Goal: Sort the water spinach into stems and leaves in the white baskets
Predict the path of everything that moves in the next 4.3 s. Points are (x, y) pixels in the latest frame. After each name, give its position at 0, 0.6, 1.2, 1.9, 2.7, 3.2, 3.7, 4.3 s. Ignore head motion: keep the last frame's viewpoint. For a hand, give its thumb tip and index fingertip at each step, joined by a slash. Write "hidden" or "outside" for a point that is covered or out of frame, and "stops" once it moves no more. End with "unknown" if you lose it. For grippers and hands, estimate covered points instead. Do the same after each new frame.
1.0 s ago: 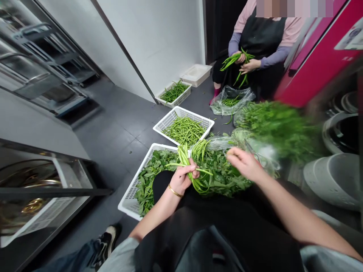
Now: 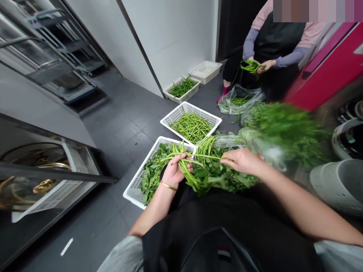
bunch of water spinach: (187, 168) (189, 165) (191, 168) (190, 165) (197, 166) (181, 167) (185, 175) (184, 168)
left hand: (185, 155)/(188, 155) (185, 150)/(185, 152) (192, 153)/(192, 155) (182, 151)/(179, 153) (197, 154)/(196, 157) (170, 157)/(167, 158) (161, 162)/(159, 162) (172, 156)/(168, 158)
right hand: (221, 161)/(224, 165) (241, 145)/(242, 155) (217, 150)/(217, 157) (211, 170)/(211, 172) (207, 166)/(207, 164) (241, 178)/(232, 176) (232, 164)/(225, 155) (263, 139)/(261, 146)

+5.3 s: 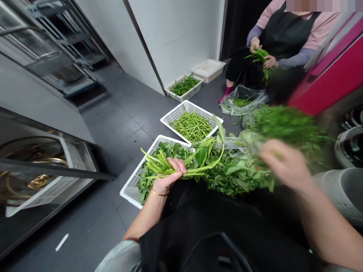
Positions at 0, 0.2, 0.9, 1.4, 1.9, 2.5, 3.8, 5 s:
bunch of water spinach: (180, 168) (182, 171) (202, 167) (183, 162) (177, 158) (186, 161) (170, 168) (168, 153)
left hand: (182, 175)/(178, 173) (185, 178)/(181, 176) (204, 162)/(200, 162) (173, 152)/(171, 152) (162, 150)/(162, 150) (179, 148)/(179, 150) (165, 156)/(165, 163) (165, 142)/(169, 147)
right hand: (254, 154)/(258, 161) (212, 175)/(215, 174) (239, 145)/(239, 154) (226, 157)/(227, 155) (205, 150)/(202, 145) (215, 170)/(219, 175) (202, 118)/(202, 122) (183, 143)/(179, 130)

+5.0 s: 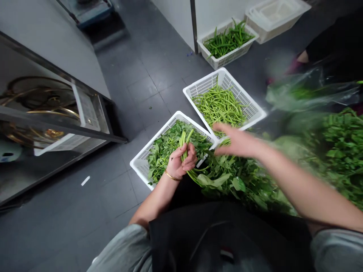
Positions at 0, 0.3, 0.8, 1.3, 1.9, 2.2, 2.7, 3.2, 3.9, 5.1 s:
bunch of water spinach: (189, 162) (207, 168) (252, 200) (241, 205) (238, 199) (244, 200) (238, 198) (234, 204) (222, 205) (210, 195)
left hand: (188, 143)/(192, 153) (209, 135)/(214, 143) (269, 221)/(259, 200) (240, 214)/(250, 198) (240, 209)/(245, 187) (250, 211)/(247, 187) (246, 210)/(246, 199) (238, 204)/(240, 185) (238, 202)/(240, 191) (225, 190)/(223, 184)
right hand: (212, 151)/(210, 125) (216, 199)/(213, 178) (280, 229)/(286, 201) (322, 199)/(314, 187) (287, 205)/(281, 200) (303, 224)/(281, 206) (289, 187)/(275, 185) (325, 260)/(358, 241) (267, 210)/(257, 206) (322, 202)/(315, 198)

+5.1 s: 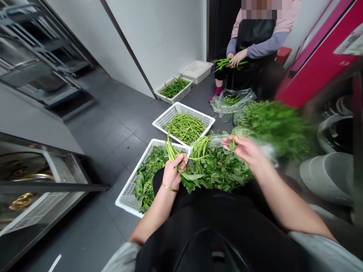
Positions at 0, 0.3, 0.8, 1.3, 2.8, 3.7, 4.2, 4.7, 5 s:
bunch of water spinach: (179, 165) (177, 165) (188, 166) (185, 167) (186, 171) (183, 171) (182, 168) (180, 171) (183, 170)
left hand: (184, 156)/(186, 156) (184, 155)/(185, 157) (192, 159)/(192, 158) (184, 156)/(185, 159) (187, 158)/(186, 161) (175, 154)/(172, 158) (174, 153)/(171, 156) (176, 158)/(175, 161) (180, 158)/(180, 159)
right hand: (232, 138)/(230, 139) (228, 138)/(225, 141) (204, 152)/(205, 158) (216, 151)/(218, 156) (219, 136)/(217, 130) (208, 167)/(210, 171) (211, 169)/(213, 170) (245, 137)/(243, 145) (200, 172)/(203, 172)

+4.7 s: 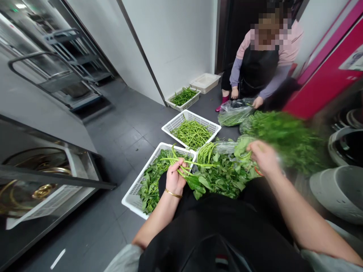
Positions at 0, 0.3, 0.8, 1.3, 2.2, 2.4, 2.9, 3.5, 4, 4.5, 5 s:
left hand: (184, 158)/(182, 162) (188, 159)/(188, 159) (194, 165)/(194, 166) (179, 156)/(177, 160) (193, 163)/(190, 160) (195, 163)/(191, 165) (185, 157)/(184, 162) (187, 160)/(188, 161) (187, 160)/(187, 161) (190, 161)/(190, 163) (192, 159)/(190, 161)
right hand: (250, 142)/(248, 149) (206, 173)/(209, 174) (235, 147)/(238, 154) (226, 174)/(222, 174) (204, 180)/(203, 179) (211, 181)/(214, 181) (248, 150)/(245, 151) (217, 168)/(217, 171) (261, 138)/(260, 145) (234, 144)/(228, 155) (218, 159)/(220, 162)

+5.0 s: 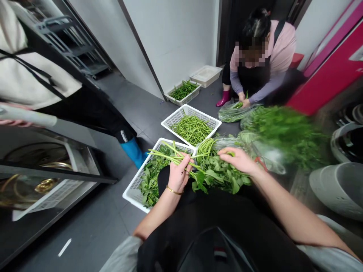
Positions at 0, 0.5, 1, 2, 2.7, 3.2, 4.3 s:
bunch of water spinach: (186, 163) (179, 160) (187, 164) (181, 160) (183, 162) (167, 153) (172, 155)
left hand: (191, 156)/(189, 158) (187, 154)/(184, 155) (191, 157)/(186, 162) (186, 155)/(184, 159) (193, 157)/(190, 162) (161, 146)/(161, 149) (167, 145)/(166, 150)
right hand: (217, 156)/(219, 159) (227, 163)/(225, 159) (214, 170)/(219, 171) (221, 155)/(220, 158) (205, 160)/(209, 166) (228, 164)/(236, 168) (224, 154)/(232, 158)

